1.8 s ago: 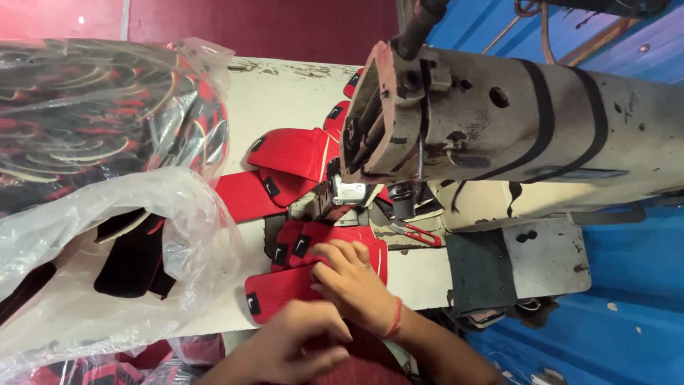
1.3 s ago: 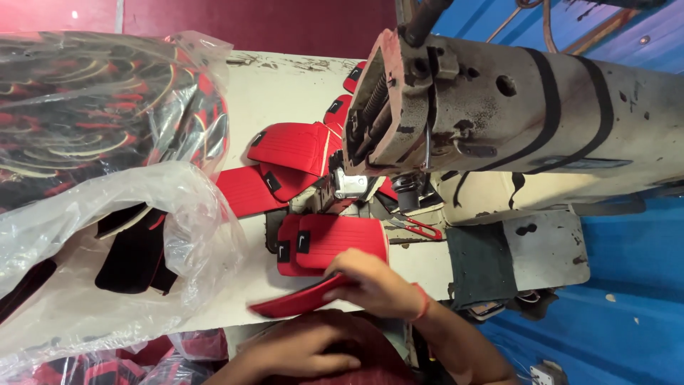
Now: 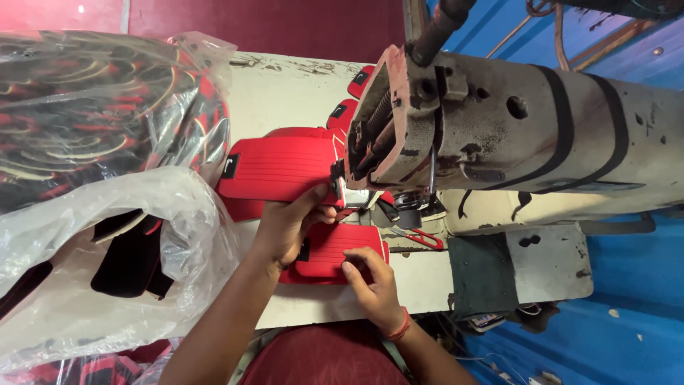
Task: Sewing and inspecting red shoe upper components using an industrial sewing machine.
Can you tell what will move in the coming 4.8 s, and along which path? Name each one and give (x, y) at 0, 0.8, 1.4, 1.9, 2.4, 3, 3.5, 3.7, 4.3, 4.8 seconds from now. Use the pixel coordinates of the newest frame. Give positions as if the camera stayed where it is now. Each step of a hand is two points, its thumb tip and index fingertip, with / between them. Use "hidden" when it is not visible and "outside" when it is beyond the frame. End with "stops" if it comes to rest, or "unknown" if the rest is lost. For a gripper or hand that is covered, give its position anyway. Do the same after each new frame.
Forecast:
red ribbed shoe tongue: (283, 169) (286, 168) (285, 157) (287, 153) (291, 156) (291, 166) (271, 226) (290, 251) (310, 252) (317, 241)
red thread snips: (420, 238) (420, 238) (432, 240) hidden hidden (403, 236) (414, 233) stops
left hand: (319, 190)/(323, 186) (312, 182)/(322, 184) (317, 186)/(324, 189) (323, 174)/(331, 167) (328, 176)/(332, 164) (272, 177)/(286, 170) (297, 268)/(301, 246) (270, 237)/(276, 226) (296, 223)/(295, 205) (296, 209)/(295, 194)
right hand: (346, 266)/(345, 257) (362, 261)/(364, 249) (431, 247)/(435, 238) (405, 200)/(406, 190) (391, 194)/(391, 192) (397, 241)/(403, 228) (337, 276)/(333, 237) (323, 271)/(313, 242) (338, 262)/(340, 226) (341, 244)/(342, 210)

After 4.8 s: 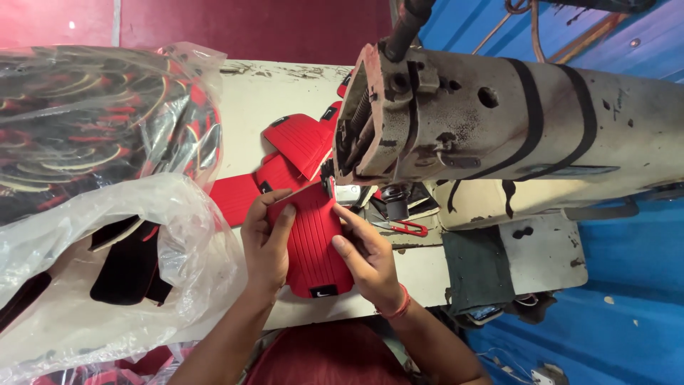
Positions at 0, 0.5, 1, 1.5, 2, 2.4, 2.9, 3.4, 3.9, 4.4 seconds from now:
red ribbed shoe tongue: (312, 241) (357, 245) (377, 226) (375, 215) (366, 198) (357, 191) (334, 158) (299, 169) (298, 170) (294, 169)
left hand: (290, 210)/(289, 195) (315, 218)/(318, 194) (330, 238)/(326, 207) (325, 218)/(321, 198) (321, 189)/(317, 169) (319, 171)/(314, 152) (321, 163)/(328, 155) (310, 202)/(313, 193) (309, 203)/(311, 195) (304, 199)/(308, 194)
right hand: (336, 242)/(336, 209) (393, 245)/(403, 212) (416, 244)/(439, 205) (415, 229)/(435, 191) (413, 203)/(418, 174) (413, 189)/(415, 166) (414, 187)/(409, 173) (367, 253)/(369, 237) (339, 273)/(337, 257) (337, 273)/(336, 257)

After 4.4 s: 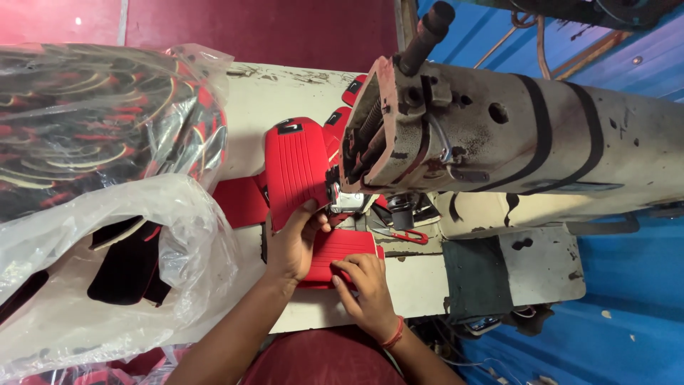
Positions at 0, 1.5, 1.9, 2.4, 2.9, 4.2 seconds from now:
red ribbed shoe tongue: (296, 173) (283, 200) (278, 180) (276, 169) (274, 169) (268, 173)
left hand: (306, 204)/(310, 199) (309, 218)/(299, 194) (307, 195)/(302, 184) (303, 182)/(294, 169) (299, 182)/(290, 163) (200, 165)/(231, 142)

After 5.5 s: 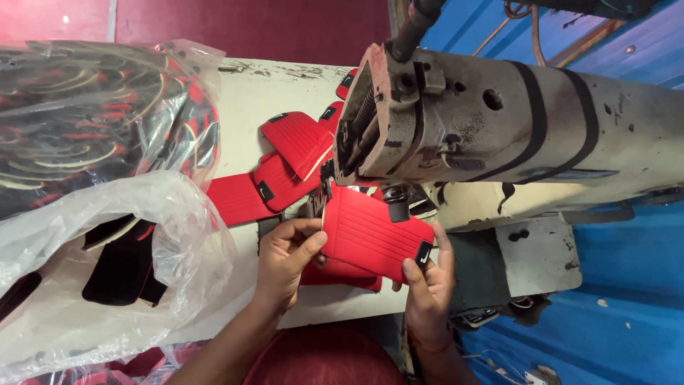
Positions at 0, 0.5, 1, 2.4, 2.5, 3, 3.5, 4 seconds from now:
red ribbed shoe tongue: (375, 234) (375, 225) (372, 208) (352, 191) (352, 191) (297, 161) (292, 163) (286, 168)
left hand: (321, 236)/(322, 226) (323, 224)/(320, 213) (320, 206)/(310, 203) (322, 164)/(329, 165) (324, 166)/(328, 174) (309, 193)/(309, 179) (305, 196)/(298, 186) (310, 197)/(307, 188)
right hand: (409, 262)/(436, 223) (411, 241)/(433, 203) (410, 220)/(427, 183) (408, 198)/(421, 168) (410, 203)/(418, 180) (338, 258)/(339, 232) (319, 279)/(317, 261) (320, 277)/(319, 262)

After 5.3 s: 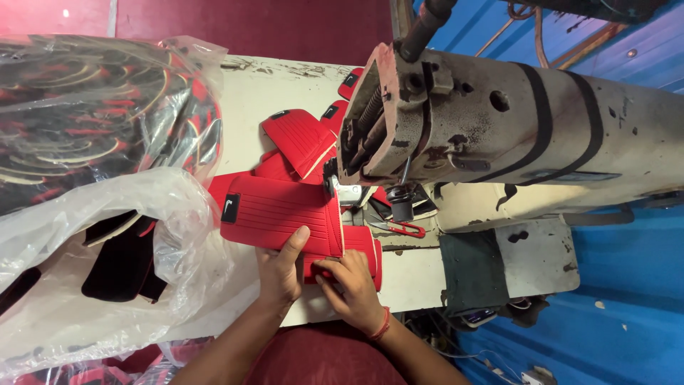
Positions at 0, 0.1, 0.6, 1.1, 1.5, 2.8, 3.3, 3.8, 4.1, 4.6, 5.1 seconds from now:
red ribbed shoe tongue: (281, 215) (283, 215) (285, 215) (284, 203) (284, 184) (283, 159) (260, 123) (272, 150) stops
red ribbed shoe tongue: (354, 242) (354, 242) (354, 242) (354, 242) (354, 242) (354, 242) (354, 242) (354, 242) (352, 242) (349, 254) (265, 206)
left hand: (303, 231)/(287, 209) (302, 230)/(287, 209) (307, 228)/(291, 211) (311, 213)/(288, 187) (308, 192)/(292, 173) (321, 181)/(325, 174) (288, 148)/(283, 135) (281, 193)/(274, 202) (354, 297)/(347, 288) (363, 328)/(361, 302) (297, 225)/(292, 206)
right hand: (319, 280)/(317, 263) (319, 280)/(317, 263) (319, 281)/(317, 264) (341, 280)/(340, 264) (555, 217)/(585, 212) unknown

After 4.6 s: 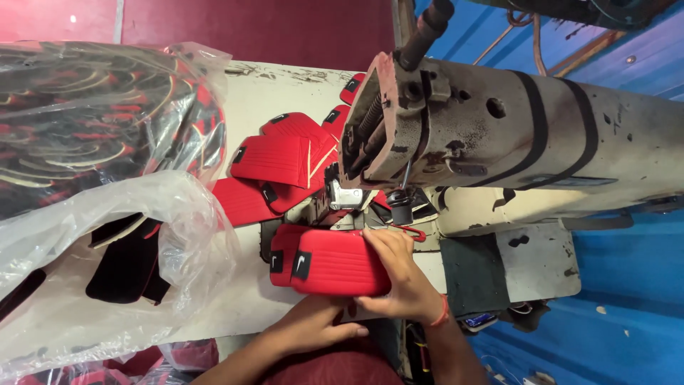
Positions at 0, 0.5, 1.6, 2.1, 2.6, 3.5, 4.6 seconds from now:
red ribbed shoe tongue: (340, 263) (262, 217) (267, 167) (276, 164) (284, 170) (303, 161) (282, 171)
red thread snips: (410, 233) (410, 233) (410, 233) (399, 231) (423, 238) hidden (395, 235)
left hand: (362, 333)/(360, 307) (296, 231)/(291, 212) (304, 184)/(306, 181) (305, 176)/(302, 170) (316, 198)/(319, 185) (329, 172)/(323, 139) (307, 183)/(316, 177)
right hand: (358, 298)/(365, 230) (338, 277)/(365, 221) (332, 280)/(339, 249) (397, 239)/(407, 225) (424, 244)/(420, 229) (388, 196)/(392, 198) (390, 240)/(395, 225)

